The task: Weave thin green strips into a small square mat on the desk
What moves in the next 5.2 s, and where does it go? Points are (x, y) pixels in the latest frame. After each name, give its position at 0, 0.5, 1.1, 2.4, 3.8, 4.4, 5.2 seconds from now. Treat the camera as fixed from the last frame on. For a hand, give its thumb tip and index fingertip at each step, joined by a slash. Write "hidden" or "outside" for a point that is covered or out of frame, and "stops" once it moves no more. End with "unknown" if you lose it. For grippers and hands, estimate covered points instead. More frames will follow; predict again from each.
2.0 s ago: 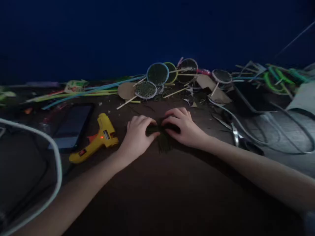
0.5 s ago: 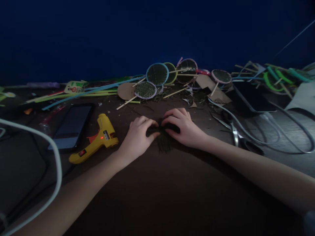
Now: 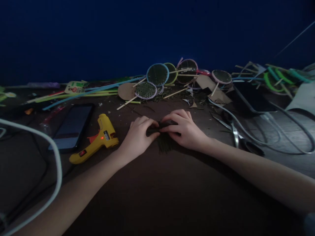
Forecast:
left hand: (157, 134)/(158, 128) (158, 134)/(158, 129) (157, 133)/(154, 129) (158, 134)/(154, 129) (154, 132)/(154, 133) (155, 136)/(155, 136) (154, 135)/(155, 136)
right hand: (169, 130)/(162, 133) (170, 128)/(162, 131) (170, 127)/(168, 126) (169, 127)/(164, 128) (168, 129)/(167, 131) (166, 132)/(166, 135) (163, 132)/(165, 135)

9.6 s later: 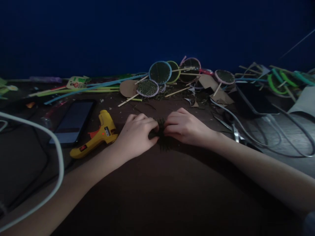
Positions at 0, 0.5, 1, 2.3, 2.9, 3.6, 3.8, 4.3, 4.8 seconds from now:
woven green strip mat: (163, 132) (163, 131) (163, 132) (163, 132) (166, 139) stops
thin green strip: (140, 111) (140, 111) (140, 111) (140, 111) (140, 111) (140, 111) (140, 111) (139, 110) (162, 111)
left hand: (156, 136)/(155, 133) (156, 136)/(155, 134) (157, 136)/(156, 133) (153, 128)/(156, 131) (149, 124)/(155, 116) (149, 124)/(156, 119) (140, 119)/(149, 120) (132, 107)/(134, 109) (156, 111)/(158, 112)
right hand: (166, 132)/(167, 135) (165, 133)/(167, 137) (167, 133)/(169, 136) (180, 115)/(173, 117) (198, 101)/(192, 98) (216, 87)/(212, 83) (197, 90)/(194, 87) (185, 88)/(182, 87) (166, 110)/(166, 113)

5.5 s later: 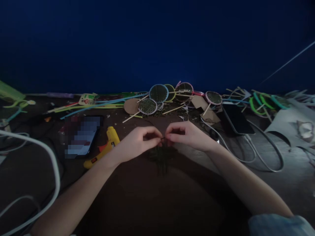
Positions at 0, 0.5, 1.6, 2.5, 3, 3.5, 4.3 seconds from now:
left hand: (161, 140)/(163, 142) (158, 142)/(160, 144) (158, 145)/(162, 147) (153, 143)/(156, 144) (153, 145)/(157, 146) (153, 146)/(158, 145) (154, 148)/(161, 146)
right hand: (166, 138)/(166, 141) (166, 143)/(165, 145) (171, 145)/(167, 148) (177, 142)/(171, 146) (179, 146)/(173, 148) (178, 145)/(173, 148) (178, 143)/(173, 145)

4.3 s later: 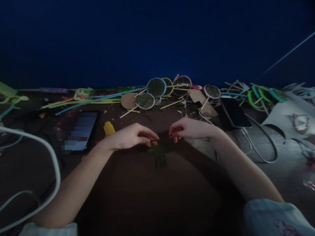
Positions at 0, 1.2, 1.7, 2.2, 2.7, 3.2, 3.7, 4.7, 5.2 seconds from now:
woven green strip mat: (160, 150) (160, 150) (162, 152) (164, 153) (161, 144) (157, 138) (157, 137) stops
thin green strip: (163, 138) (166, 124) (164, 119) (165, 117) (166, 116) (166, 116) (165, 118) (151, 126) (152, 126)
left hand: (151, 142)/(158, 140) (147, 149)/(161, 155) (160, 154)/(169, 149) (158, 153)/(168, 152) (154, 144)/(162, 151) (150, 141)/(161, 142) (152, 133)/(150, 123) (152, 135)/(152, 124) (153, 135)/(152, 128)
right hand: (176, 137)/(171, 139) (173, 125)/(173, 128) (171, 121)/(173, 123) (172, 119)/(174, 122) (173, 119)/(174, 120) (172, 119)/(174, 121) (172, 120)/(172, 122) (161, 127)/(158, 129) (161, 128)/(159, 129)

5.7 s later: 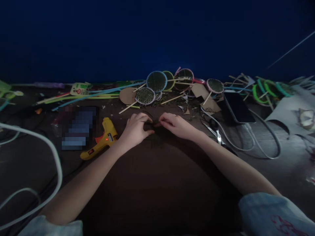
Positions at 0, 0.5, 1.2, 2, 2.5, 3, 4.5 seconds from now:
left hand: (153, 131)/(151, 123) (153, 131)/(151, 124) (150, 125)/(151, 123) (150, 125)/(152, 120) (150, 125)/(151, 121) (150, 125)/(151, 121) (152, 125)/(154, 120)

